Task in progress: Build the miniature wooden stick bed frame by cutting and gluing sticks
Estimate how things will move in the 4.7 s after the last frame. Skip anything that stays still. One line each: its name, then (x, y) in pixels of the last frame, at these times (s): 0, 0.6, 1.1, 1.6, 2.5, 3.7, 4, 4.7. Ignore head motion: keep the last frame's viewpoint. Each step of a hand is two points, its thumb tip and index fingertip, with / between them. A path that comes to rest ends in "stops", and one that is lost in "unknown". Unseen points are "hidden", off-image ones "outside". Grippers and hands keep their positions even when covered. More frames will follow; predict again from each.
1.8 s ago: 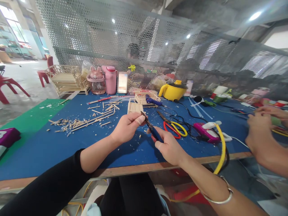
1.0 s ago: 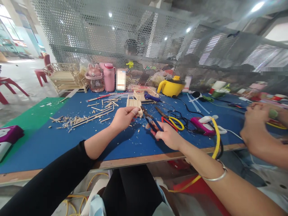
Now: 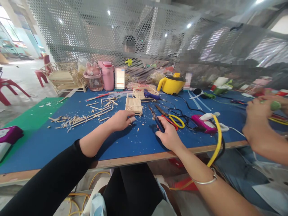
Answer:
blue-handled cutting pliers: (157, 121) (158, 117) (163, 115) (164, 119) (149, 118) (149, 120) (150, 120) (149, 122)
short wooden stick: hidden (128, 121) (128, 120) (125, 119) (135, 111) (137, 112) (137, 109) (140, 112)
left hand: (134, 119)/(136, 117) (123, 120)/(122, 117) (123, 124)/(122, 119) (121, 122)/(123, 118) (136, 111)/(135, 113) (139, 113)/(136, 115) (140, 106)/(138, 112) (139, 114)/(139, 121)
right hand: (157, 131)/(154, 118) (158, 131)/(158, 110) (179, 131)/(165, 113) (181, 132)/(167, 115) (157, 136)/(147, 117) (156, 135)/(146, 117) (154, 134)/(144, 120) (155, 137)/(143, 119)

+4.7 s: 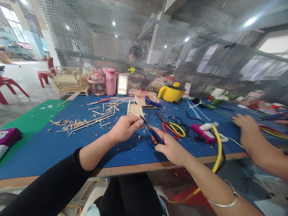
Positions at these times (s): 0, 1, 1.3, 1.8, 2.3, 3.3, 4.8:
blue-handled cutting pliers: (151, 130) (147, 130) (163, 122) (167, 121) (159, 121) (149, 125) (154, 121)
short wooden stick: (142, 120) (137, 119) (136, 125) hidden hidden hidden hidden
short wooden stick: hidden hidden hidden (127, 127) (129, 126) (138, 119) (136, 115)
left hand: (142, 121)/(141, 129) (142, 116)/(146, 118) (136, 126)/(139, 124) (131, 120)/(133, 119) (126, 127)/(125, 128) (138, 119)/(139, 122) (135, 111)/(128, 123)
right hand: (157, 146)/(145, 127) (153, 146)/(146, 141) (159, 137)/(154, 126) (160, 138)/(158, 125) (163, 140)/(157, 122) (158, 139)/(146, 125) (160, 133)/(155, 124)

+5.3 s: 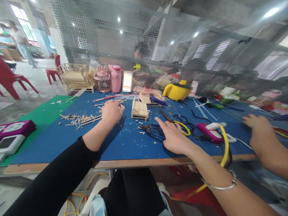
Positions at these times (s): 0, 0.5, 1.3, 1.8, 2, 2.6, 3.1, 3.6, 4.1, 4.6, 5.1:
blue-handled cutting pliers: (151, 129) (173, 116) (177, 117) (176, 118) (178, 117) (177, 117) (176, 117) (176, 117) (178, 118) stops
left hand: (124, 107)/(121, 106) (141, 123)/(141, 126) (141, 129)/(144, 128) (154, 132)/(155, 130) (154, 124)/(152, 125) (139, 120)/(137, 122) (142, 127)/(141, 129) (145, 133)/(144, 126) (151, 128)/(148, 129) (160, 147)/(154, 142) (145, 121)/(144, 125)
right hand: (169, 140)/(157, 118) (166, 129)/(167, 119) (169, 130)/(170, 120) (170, 130)/(170, 120) (171, 130)/(171, 121) (169, 130)/(170, 120) (169, 129)/(169, 121) (168, 130)/(169, 122) (170, 128)/(172, 120) stops

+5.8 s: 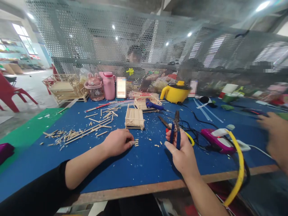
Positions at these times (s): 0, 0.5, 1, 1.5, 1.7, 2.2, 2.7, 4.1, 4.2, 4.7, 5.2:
blue-handled cutting pliers: (176, 129) (176, 130) (175, 130) (176, 130) (175, 132) (173, 100) (161, 113) (157, 113) (159, 113) (172, 101) (164, 108)
left hand: (132, 142)/(133, 144) (132, 137)/(139, 137) (131, 138)/(136, 142) (135, 145)/(135, 143) (135, 143)/(134, 142) (133, 141)/(135, 143) (132, 141)/(140, 138) (132, 142)/(135, 141) (131, 143)/(133, 142) (130, 143)/(131, 143) (132, 144)/(134, 144)
right hand: (166, 140)/(169, 128) (165, 140)/(168, 128) (165, 141)/(168, 128) (165, 140)/(168, 128) (165, 141)/(169, 129) (159, 111)/(162, 101) (154, 122)/(155, 109) (153, 123)/(153, 111) (154, 122)/(153, 110) (161, 111)/(164, 106) (156, 117)/(159, 110)

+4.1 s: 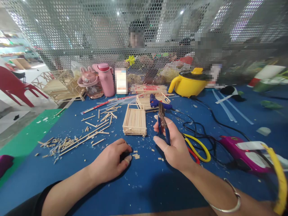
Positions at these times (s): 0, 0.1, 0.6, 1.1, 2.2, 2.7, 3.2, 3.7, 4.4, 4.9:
blue-handled cutting pliers: (162, 122) (164, 122) (183, 110) (172, 119) (183, 117) (162, 148) (158, 160) (147, 163) stops
thin wooden stick: hidden hidden hidden hidden (100, 140) (110, 139) (130, 154) (136, 171) (123, 149) (125, 152)
left hand: (129, 157)/(133, 153) (129, 157)/(132, 154) (127, 158)/(129, 156) (130, 159)/(132, 157) (98, 142)/(98, 141) (110, 138)/(112, 143) (127, 150)/(133, 154) (134, 174)/(135, 163) (126, 152)/(127, 155) (127, 157)/(128, 161)
right hand: (156, 135)/(156, 119) (156, 134)/(157, 118) (166, 120)/(172, 113) (160, 128)/(164, 118) (166, 126)/(171, 122) (159, 159)/(154, 140) (161, 169)/(156, 146) (142, 172)/(140, 157) (159, 176)/(147, 148) (161, 177)/(145, 149)

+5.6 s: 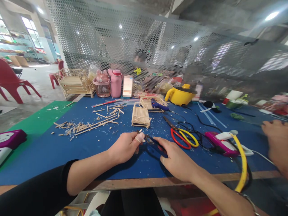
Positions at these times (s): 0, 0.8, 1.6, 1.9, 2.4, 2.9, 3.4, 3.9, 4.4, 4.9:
blue-handled cutting pliers: (152, 142) (158, 138) (158, 118) (162, 118) (162, 118) (162, 118) (162, 118) (162, 118) (162, 118) hidden
tiny cut stick piece: hidden hidden (144, 133) (144, 133) (145, 127) (149, 121) hidden hidden hidden hidden
left hand: (144, 133)/(140, 147) (125, 123)/(123, 122) (129, 127)/(129, 121) (130, 125)/(131, 113) (133, 126)/(135, 117) (148, 119)/(158, 104) (147, 117)/(156, 110) (146, 113)/(151, 106) (144, 114)/(148, 108) (150, 121)/(154, 118)
right hand: (163, 155)/(150, 139) (174, 150)/(161, 131) (155, 120)/(162, 114) (150, 129)/(150, 131) (148, 127)/(147, 128) (151, 121)/(149, 120) (158, 120)/(160, 109) (148, 125)/(147, 120) (148, 125)/(146, 124) (151, 126)/(151, 125)

